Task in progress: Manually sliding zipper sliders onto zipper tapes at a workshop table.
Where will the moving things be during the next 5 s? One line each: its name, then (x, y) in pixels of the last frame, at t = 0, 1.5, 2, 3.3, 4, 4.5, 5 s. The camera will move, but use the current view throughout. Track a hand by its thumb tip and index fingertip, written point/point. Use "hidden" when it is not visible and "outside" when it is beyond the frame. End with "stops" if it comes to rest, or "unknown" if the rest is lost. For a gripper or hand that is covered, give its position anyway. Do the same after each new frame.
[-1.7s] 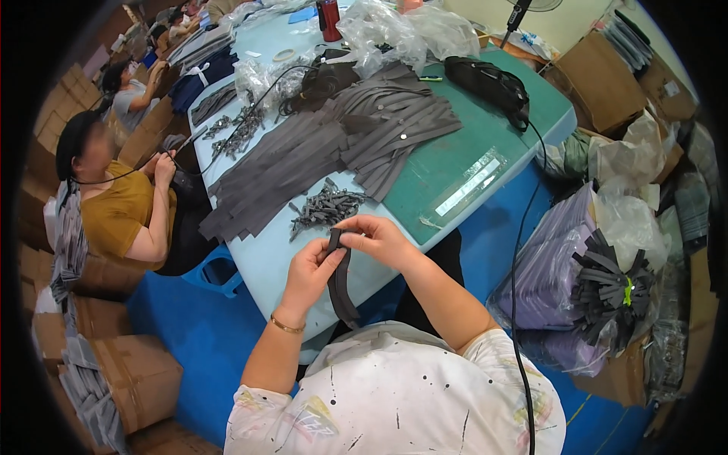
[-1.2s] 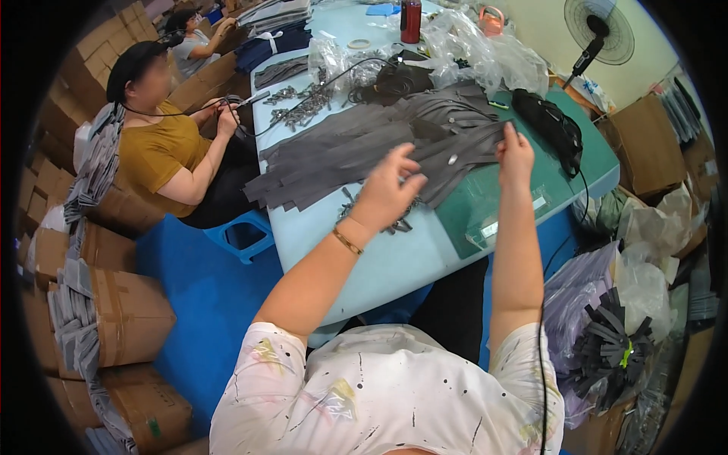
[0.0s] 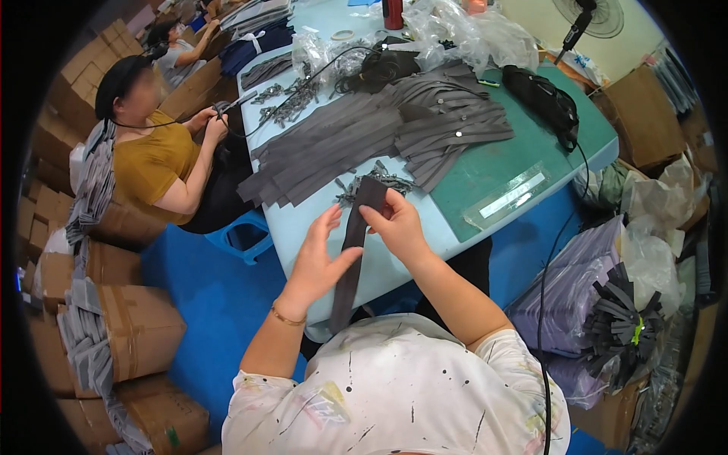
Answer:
dark gray zipper tape: (351, 253) (349, 285) (367, 252) (367, 259) stops
small metal zipper slider with gray pull: hidden hidden (369, 190) (362, 209) (351, 199) stops
left hand: (357, 252)/(335, 205) (350, 239)/(353, 237) (341, 203)/(343, 201) (359, 215)/(362, 210) (347, 209)/(347, 192) (337, 207)/(344, 193) (339, 208)/(345, 195)
right hand: (362, 208)/(362, 200) (374, 230)/(373, 225) (378, 191)/(374, 189) (368, 207)/(361, 200) (357, 211)/(364, 191) (357, 208)/(357, 201) (355, 209)/(357, 213)

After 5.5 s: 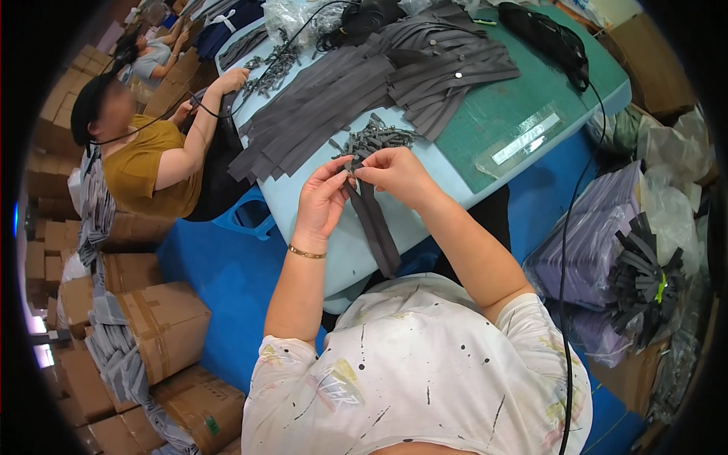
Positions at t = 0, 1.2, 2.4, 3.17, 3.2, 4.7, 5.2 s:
dark gray zipper tape: (374, 224) (376, 220) (370, 232) (366, 236) (365, 235) (404, 165) hidden
small metal zipper slider with gray pull: (349, 167) (366, 167) (375, 176) (381, 170) (381, 170) (450, 76) hidden
left hand: (341, 173)/(347, 156) (367, 181)/(373, 179) (377, 183)/(382, 185) (379, 184)/(385, 183) (379, 183)/(385, 183) (396, 173)/(399, 174) (294, 147)/(282, 139)
right hand: (357, 170)/(363, 174) (371, 173)/(363, 158) (382, 176)/(380, 170) (389, 175)/(390, 167) (389, 176)/(391, 167) (424, 111)/(429, 124) (435, 93)/(436, 82)

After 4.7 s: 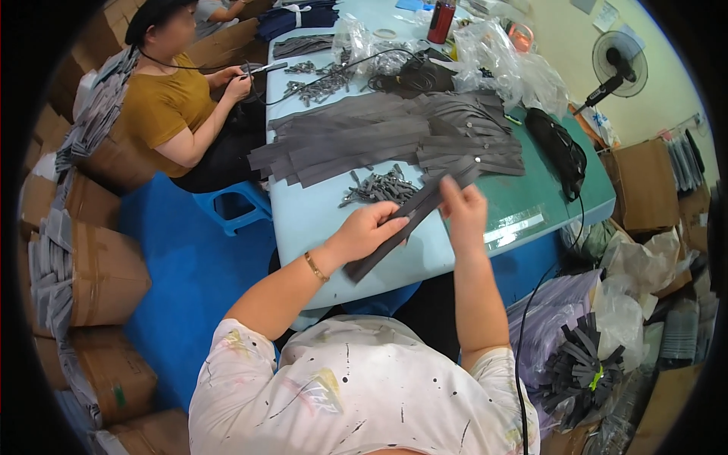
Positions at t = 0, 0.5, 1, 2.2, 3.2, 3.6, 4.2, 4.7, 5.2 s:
dark gray zipper tape: hidden hidden (342, 152) (345, 261) (361, 269) (387, 238) (372, 289) (363, 299) (349, 263)
left hand: (404, 223)/(404, 225) (313, 162)/(307, 150) (315, 162)/(310, 157) (362, 227)/(371, 224) (374, 253)/(378, 242) (313, 262)/(317, 255) (357, 256)/(361, 242) (360, 268)/(362, 262) (332, 191)/(344, 194)
right hand: (445, 181)/(443, 192) (455, 168)/(459, 159) (378, 205)/(371, 200) (369, 213)/(372, 193) (380, 228)/(379, 215) (470, 215)/(467, 205) (372, 250)/(371, 239) (373, 269)/(371, 260) (408, 218)/(406, 207)

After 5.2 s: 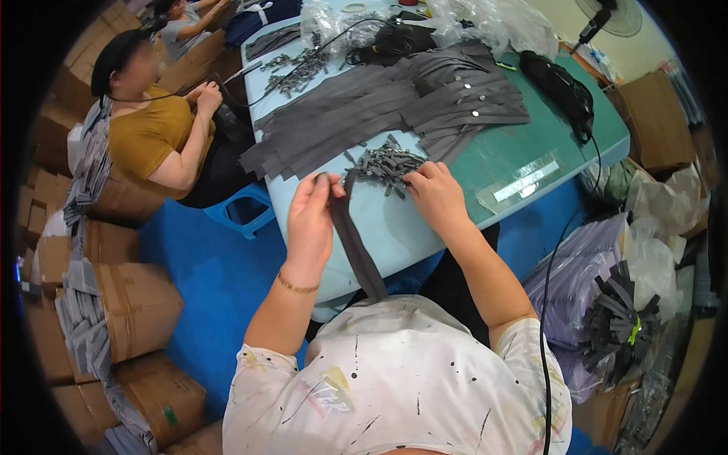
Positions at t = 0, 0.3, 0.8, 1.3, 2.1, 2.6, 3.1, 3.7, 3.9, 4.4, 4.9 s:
dark gray zipper tape: (355, 248) (374, 244) (375, 238) (376, 239) (374, 235) (379, 231) (385, 235) stops
small metal zipper slider with gray pull: hidden hidden (384, 176) (380, 184) (369, 181) (358, 178) (369, 185) (375, 189) (374, 190) (378, 194) (381, 193)
left hand: (322, 178)/(336, 178) (375, 196)/(381, 195) (372, 195)/(375, 186) (372, 196)/(377, 191) (363, 187)/(362, 178) (354, 185)/(358, 168) (363, 193)/(368, 177) (369, 195)/(369, 186) (368, 198)/(367, 194) (372, 201)/(373, 194) (382, 206)/(386, 212)
right hand: (414, 188)/(408, 177) (412, 188)/(408, 182) (391, 173)/(382, 168) (387, 184)/(377, 177) (378, 196)/(379, 177) (373, 184)/(374, 181) (377, 195)/(380, 196) (383, 192)/(385, 189) (382, 196)/(380, 184) (384, 202)/(377, 185) (386, 201)/(379, 183)

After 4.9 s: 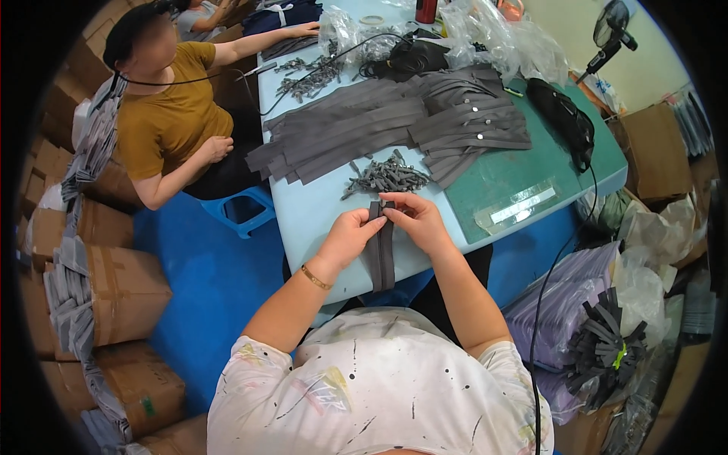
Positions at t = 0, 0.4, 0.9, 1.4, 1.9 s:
right hand: (387, 213)/(382, 195) (388, 214)/(381, 198) (388, 210)/(384, 201) (386, 214)/(384, 208) (393, 216)/(389, 210)

